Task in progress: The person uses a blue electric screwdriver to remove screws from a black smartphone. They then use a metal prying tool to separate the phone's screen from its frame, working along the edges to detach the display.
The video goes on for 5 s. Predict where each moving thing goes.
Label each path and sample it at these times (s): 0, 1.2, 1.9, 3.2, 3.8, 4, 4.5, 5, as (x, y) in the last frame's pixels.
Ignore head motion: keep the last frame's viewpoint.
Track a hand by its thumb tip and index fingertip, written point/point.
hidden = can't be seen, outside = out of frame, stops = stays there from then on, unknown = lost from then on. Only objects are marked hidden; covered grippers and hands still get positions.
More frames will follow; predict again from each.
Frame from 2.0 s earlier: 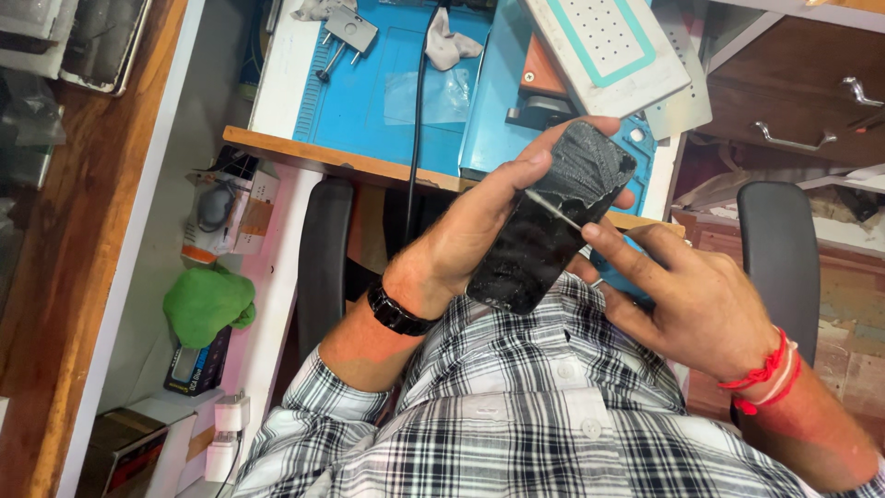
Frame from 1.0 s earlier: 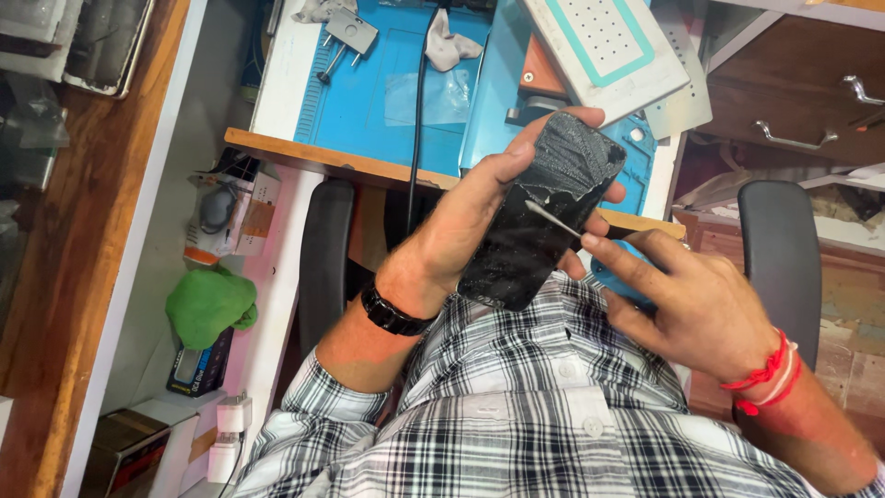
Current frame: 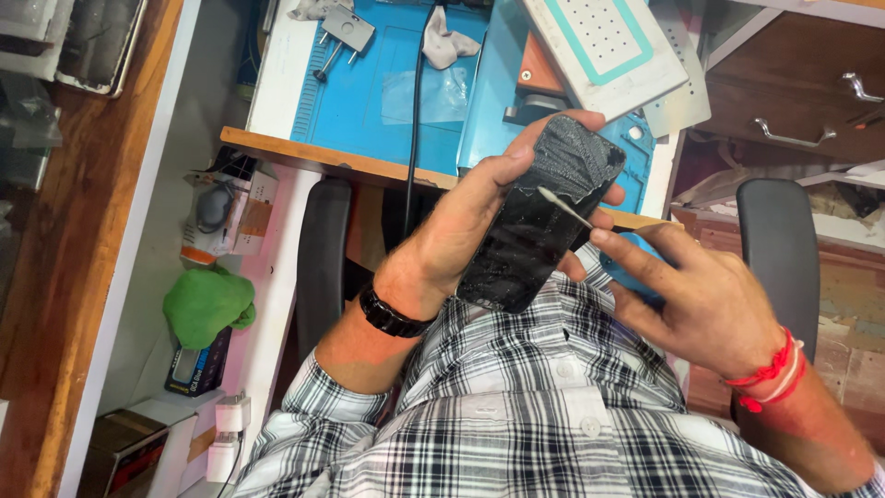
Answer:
left hand: (521, 146)/(585, 123) (506, 124)/(577, 119) (498, 120)/(569, 116) (494, 117)/(561, 116) (495, 119)/(561, 123) (494, 118)/(558, 121) (493, 121)/(555, 119) (519, 132)/(580, 139)
right hand: (615, 296)/(599, 233) (618, 291)/(607, 222) (617, 289)/(609, 219) (626, 289)/(617, 217) (628, 287)/(622, 215) (629, 286)/(622, 214) (633, 285)/(625, 211) (613, 299)/(591, 243)

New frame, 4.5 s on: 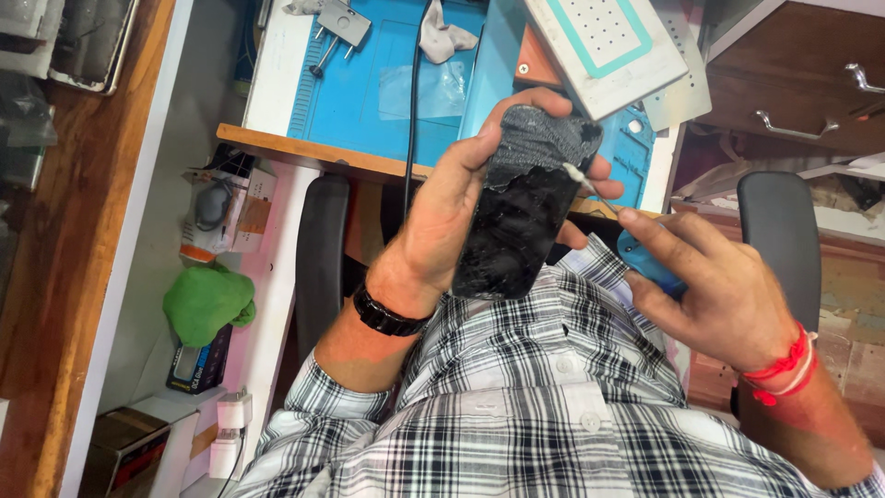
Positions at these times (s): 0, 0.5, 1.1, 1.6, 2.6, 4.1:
black smartphone screen: (526, 201) (533, 215) (533, 217) (538, 225) stops
blue electric screwdriver: (653, 263) (627, 274) stops
left hand: (491, 118)/(554, 115) (518, 129)/(579, 136) (522, 133)/(586, 137) (536, 142)/(597, 150) (537, 138)/(598, 145) (523, 133)/(589, 138)
right hand: (633, 283)/(626, 209) (613, 297)/(591, 241) (615, 291)/(592, 238) (611, 296)/(578, 241) (606, 290)/(592, 224) (611, 297)/(590, 229)

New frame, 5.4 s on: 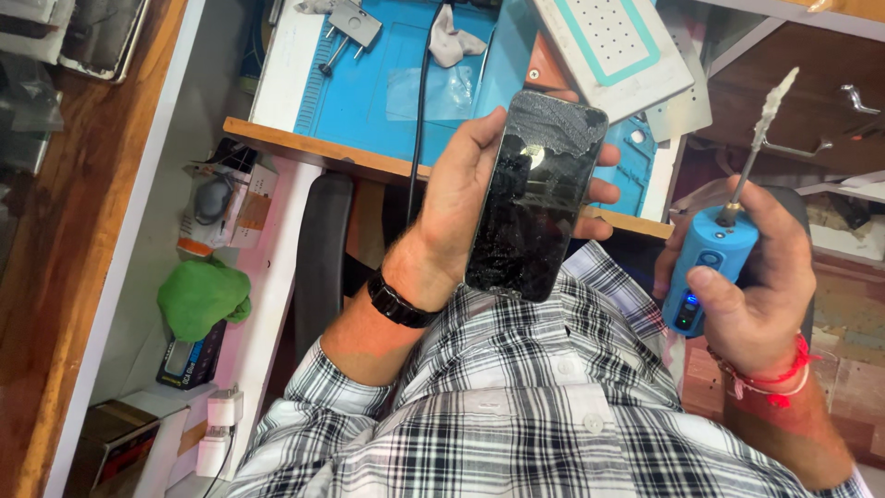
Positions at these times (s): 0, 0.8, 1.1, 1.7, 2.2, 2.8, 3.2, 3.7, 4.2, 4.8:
black smartphone screen: (535, 196) (518, 175) (520, 173) (518, 167) outside (617, 31) (612, 22) (613, 9) stops
blue electric screwdriver: (708, 270) (698, 272) (697, 272) (698, 275) (718, 273) (732, 270) (721, 273) (667, 293) (594, 303) (581, 317)
left hand: (502, 110)/(589, 123) (470, 86)/(565, 99) (471, 88)/(566, 100) (461, 68)/(565, 80) (616, 58)/outside (610, 95)/(668, 14) (601, 147)/(659, 37) (648, 137)/(652, 46) (582, 166)/(587, 188) (524, 149)/(538, 174)
right hand: (694, 276)/(742, 190) (680, 279)/(726, 197) (679, 277)/(724, 199) (677, 281)/(724, 201) (695, 279)/(756, 199) (704, 278)/(769, 193) (696, 278)/(751, 197) (652, 298)/(674, 215) (590, 298)/(587, 218) (577, 314)/(559, 234)

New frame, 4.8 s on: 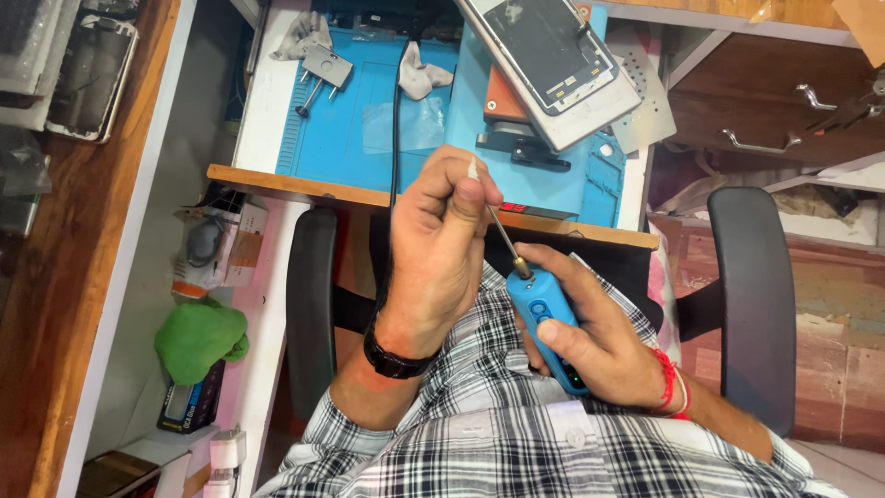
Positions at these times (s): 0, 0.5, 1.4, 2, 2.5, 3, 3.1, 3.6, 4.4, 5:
blue electric screwdriver: (550, 329) (557, 335) (559, 357) (561, 325) (561, 334) (565, 332) (565, 332) (566, 336) (564, 330) (549, 327)
left hand: (471, 181)/(489, 200) (471, 176)/(499, 190) (720, 207)/(754, 80) (525, 247)/(515, 244) (438, 162)/(451, 168) (509, 224)/(519, 212) (510, 225)/(521, 212) (504, 216)/(517, 202) (494, 202)/(512, 184) (497, 208)/(503, 183)
right hand: (545, 327)/(523, 250) (564, 329)/(529, 255) (541, 310)/(509, 295) (552, 334)/(523, 261) (556, 328)/(523, 261) (566, 292)/(514, 264) (565, 294)/(514, 262) (563, 301)/(515, 261) (565, 295)/(516, 260) (556, 356)/(511, 257)

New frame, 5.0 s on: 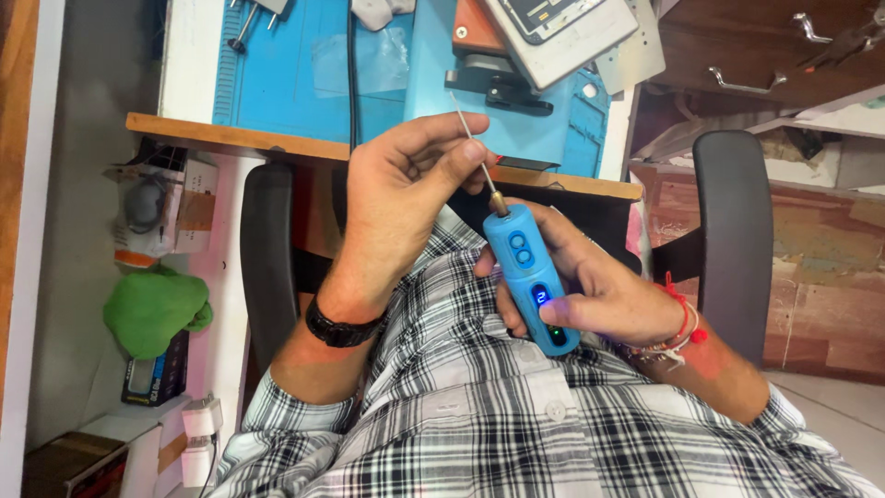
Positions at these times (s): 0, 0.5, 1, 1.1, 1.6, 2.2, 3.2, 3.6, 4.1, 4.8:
blue electric screwdriver: (531, 279) (524, 276) (525, 276) (525, 276) (531, 271) (529, 274) (525, 274) (507, 276) (506, 279) (527, 273)
left hand: (474, 149)/(480, 120) (469, 150)/(474, 116) (468, 150)/(476, 118) (468, 150)/(476, 117) (483, 157)/(494, 124) (472, 146)/(498, 117) (233, 74)/outside (217, 58)/outside (208, 43)/outside (392, 112)/(460, 100)
right hand: (538, 310)/(490, 205) (528, 318)/(486, 205) (532, 316)/(484, 208) (530, 315)/(485, 208) (530, 222)/(491, 213) (523, 234)/(482, 211) (499, 262)/(479, 220) (487, 283)/(474, 228) (485, 287)/(473, 232) (512, 282)/(490, 216)

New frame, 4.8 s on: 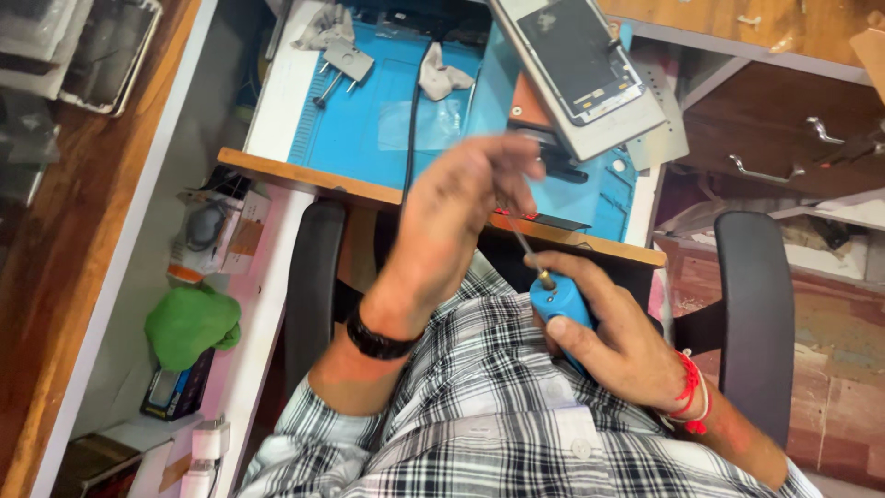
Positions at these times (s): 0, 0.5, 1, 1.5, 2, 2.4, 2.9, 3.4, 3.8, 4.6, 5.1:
black smartphone screen: (568, 44) (568, 44) (568, 44) (568, 44) (568, 44) (568, 44) (568, 44) (568, 44) (574, 53) (543, 71) (558, 46)
blue electric screwdriver: (566, 317) (572, 315) (605, 323) stops
left hand: (473, 164)/(525, 160) (515, 181)/(536, 175) (609, 185)/(647, 71) (601, 195)/(643, 75) (594, 197)/(646, 76) (592, 197)/(647, 77) (591, 198)/(646, 79) (590, 201)/(643, 80) (569, 172)/(634, 89) (539, 123)/(581, 102) (533, 62)/(545, 40)
right hand: (551, 323)/(535, 262) (560, 312)/(545, 262) (603, 322)/(586, 261) stops

